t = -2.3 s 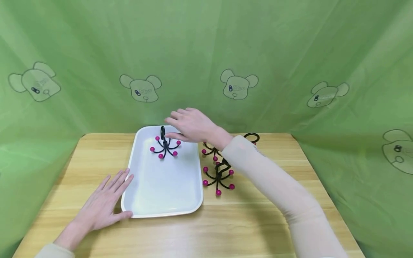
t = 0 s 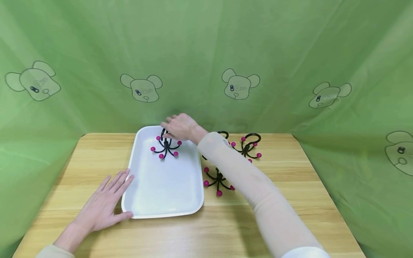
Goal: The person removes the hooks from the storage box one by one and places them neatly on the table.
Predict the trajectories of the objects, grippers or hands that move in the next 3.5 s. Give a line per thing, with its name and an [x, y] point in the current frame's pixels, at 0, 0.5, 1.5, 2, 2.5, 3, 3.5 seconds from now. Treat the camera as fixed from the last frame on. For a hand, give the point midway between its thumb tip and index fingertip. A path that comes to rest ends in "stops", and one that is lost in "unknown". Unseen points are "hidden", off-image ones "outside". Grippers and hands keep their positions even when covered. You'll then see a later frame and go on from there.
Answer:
black multi-arm hook with pink ball tips: [166, 145] [168, 145] [173, 143] [172, 144] [179, 141] [187, 140] [202, 139]
right hand: [175, 131] [178, 131] [183, 130] [184, 129] [191, 127] [202, 126] [219, 125]

